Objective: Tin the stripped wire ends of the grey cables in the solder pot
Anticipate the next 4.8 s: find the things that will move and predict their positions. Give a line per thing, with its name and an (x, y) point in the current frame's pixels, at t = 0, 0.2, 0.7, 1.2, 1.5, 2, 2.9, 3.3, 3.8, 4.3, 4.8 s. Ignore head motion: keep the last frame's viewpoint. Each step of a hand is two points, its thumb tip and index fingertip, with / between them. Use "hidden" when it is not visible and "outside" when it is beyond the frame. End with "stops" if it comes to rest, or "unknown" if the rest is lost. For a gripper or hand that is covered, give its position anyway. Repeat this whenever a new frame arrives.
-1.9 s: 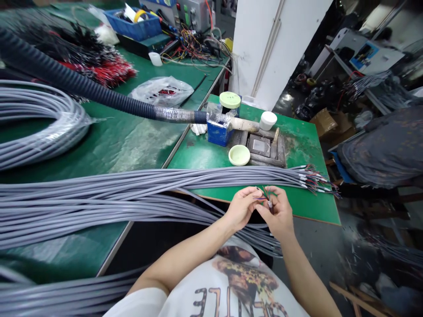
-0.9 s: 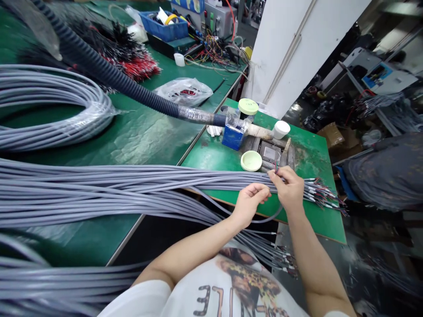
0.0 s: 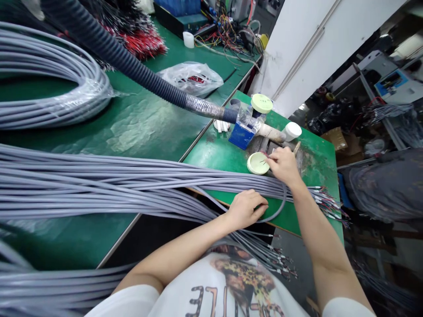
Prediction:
grey cable with stripped wire ends: (276, 214) (280, 202) (279, 199) (278, 199) (280, 201) (281, 229) (277, 250) (276, 241) (276, 247) stops
left hand: (267, 207)/(267, 207) (267, 206)/(268, 208) (267, 206)/(268, 208) (267, 206)/(268, 207) (267, 206)/(268, 207) (272, 198)/(272, 189) (275, 202)/(275, 210) (280, 207)/(282, 205) (284, 221)/(284, 222) (273, 212)/(274, 218) (267, 203)/(270, 204)
right hand: (267, 158)/(269, 163) (284, 153)/(284, 157) (285, 156)/(284, 159) (283, 156)/(283, 159) (284, 156)/(285, 160) (280, 183)/(284, 192) (274, 218)/(271, 231) (279, 210)/(277, 216) (293, 197)/(290, 200) (271, 201)/(272, 202) (284, 206)/(279, 200)

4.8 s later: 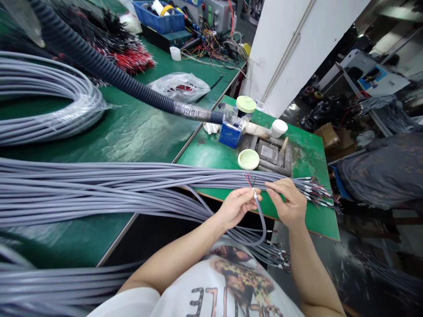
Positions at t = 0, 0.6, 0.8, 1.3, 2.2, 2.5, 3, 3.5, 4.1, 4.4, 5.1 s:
grey cable with stripped wire ends: (264, 231) (292, 215) (279, 195) (256, 182) (250, 182) (257, 178) (253, 157) (252, 156) (285, 206) (278, 237) (270, 217)
left hand: (255, 192)/(259, 193) (256, 258)/(270, 255) (269, 285)/(283, 287) (262, 213)/(268, 212) (263, 212)/(265, 211) (262, 211)/(265, 211) (263, 212)/(266, 211) (263, 211)/(266, 211) (261, 263)/(277, 269) (266, 202)/(272, 205) (268, 205)/(267, 217)
right hand: (270, 192)/(264, 187) (284, 170)/(281, 162) (282, 151)/(278, 149) (258, 142)/(258, 147) (249, 144)/(251, 152) (267, 139)/(269, 146) (279, 135)/(283, 144) (276, 136)/(278, 144) (290, 158)/(286, 154) (281, 220)/(270, 214) (268, 224)/(266, 229)

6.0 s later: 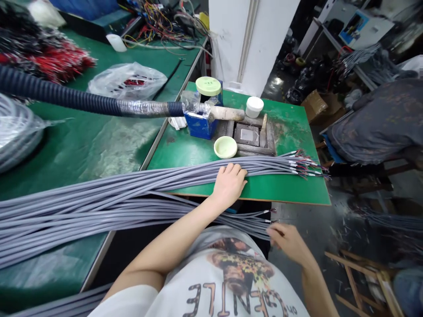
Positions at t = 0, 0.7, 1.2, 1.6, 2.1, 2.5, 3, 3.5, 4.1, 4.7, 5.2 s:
grey cable with stripped wire ends: (264, 232) (289, 184) (263, 230) (261, 229) (260, 229) (258, 229) (256, 230) (256, 230) (246, 198) (245, 199) (242, 198)
left hand: (245, 179)/(246, 174) (256, 199)/(257, 189) (254, 197)/(255, 202) (236, 181)/(236, 182) (237, 180)/(238, 180) (235, 177)/(233, 178) (233, 177)/(232, 176) (232, 177)/(232, 180) (239, 183)/(240, 179) (238, 181)/(235, 179) (237, 179)/(234, 181)
right hand: (270, 230)/(271, 240) (289, 196)/(281, 192) (255, 211)/(249, 218) (250, 206)/(246, 215) (249, 205)/(245, 215) (249, 203)/(245, 213) (246, 203)/(242, 213) (247, 201)/(243, 212) (245, 203)/(241, 210) (244, 205)/(240, 212) (241, 203)/(239, 212)

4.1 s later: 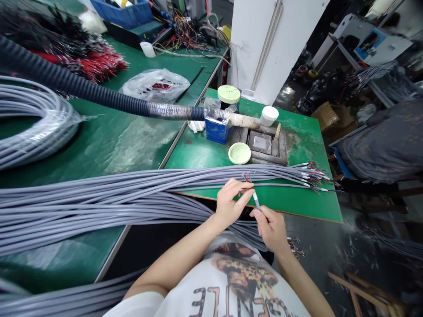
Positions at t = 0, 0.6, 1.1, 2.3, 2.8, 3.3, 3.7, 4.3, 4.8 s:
grey cable with stripped wire ends: (258, 208) (257, 208) (254, 207) (265, 216) (262, 216) (264, 205) (272, 202) (281, 195) (285, 193)
left hand: (253, 192)/(254, 187) (252, 189)/(249, 187) (251, 187)/(247, 189) (260, 192)/(254, 197) (250, 184)/(248, 187) (247, 179)/(246, 178) (252, 190)/(254, 190) stops
right hand: (256, 212)/(252, 219) (255, 214)/(250, 220) (253, 212)/(249, 220) (263, 196)/(258, 198) (254, 183)/(253, 186) (245, 161)/(251, 170) (242, 149)/(246, 152) (257, 140)/(261, 144) (269, 139)/(272, 144)

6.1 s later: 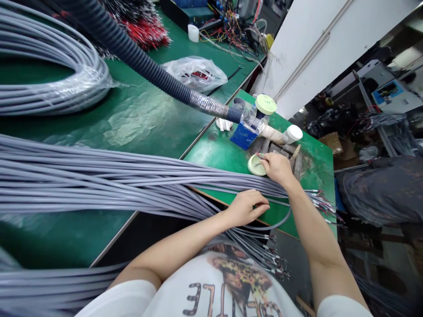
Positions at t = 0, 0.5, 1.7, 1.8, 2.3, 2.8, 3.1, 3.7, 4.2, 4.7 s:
grey cable with stripped wire ends: (284, 219) (293, 214) (293, 220) (290, 222) (276, 232) (275, 238) (272, 245) (265, 250) stops
left hand: (269, 208)/(268, 208) (269, 208)/(268, 208) (269, 207)/(270, 207) (270, 205)/(271, 203) (271, 195)/(270, 193) (275, 210)/(275, 201) (278, 223)/(277, 225) (276, 232)/(274, 237) (279, 234)/(275, 234) (280, 232)/(272, 232)
right hand: (262, 161)/(263, 164) (287, 156)/(288, 162) (288, 166)/(291, 176) (285, 177)/(288, 187) (276, 203)/(274, 198) (276, 214)/(280, 196) (282, 215)/(276, 207) (276, 206)/(281, 213) (308, 203)/(309, 213) (285, 200)/(278, 211)

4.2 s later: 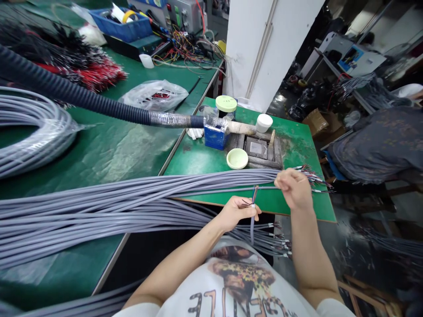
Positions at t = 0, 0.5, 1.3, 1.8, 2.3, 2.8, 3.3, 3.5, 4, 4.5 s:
grey cable with stripped wire ends: (252, 229) (252, 228) (251, 223) (250, 222) (269, 218) (288, 186) (276, 184) (274, 184) (271, 186) (283, 180)
left hand: (258, 212)/(259, 214) (260, 210)/(256, 213) (253, 205)/(248, 208) (240, 192)/(246, 193) (237, 191)/(245, 185) (251, 220)/(260, 218) (267, 232)/(268, 228) (266, 231)/(267, 225) stops
right hand: (278, 176)/(283, 186) (258, 181)/(255, 192) (254, 193)/(257, 203) (260, 207)/(251, 200) (257, 199)/(251, 190) (263, 144)/(258, 146) (250, 142)/(246, 145) (246, 142)/(243, 145) (242, 145)/(241, 149) (262, 134)/(259, 136)

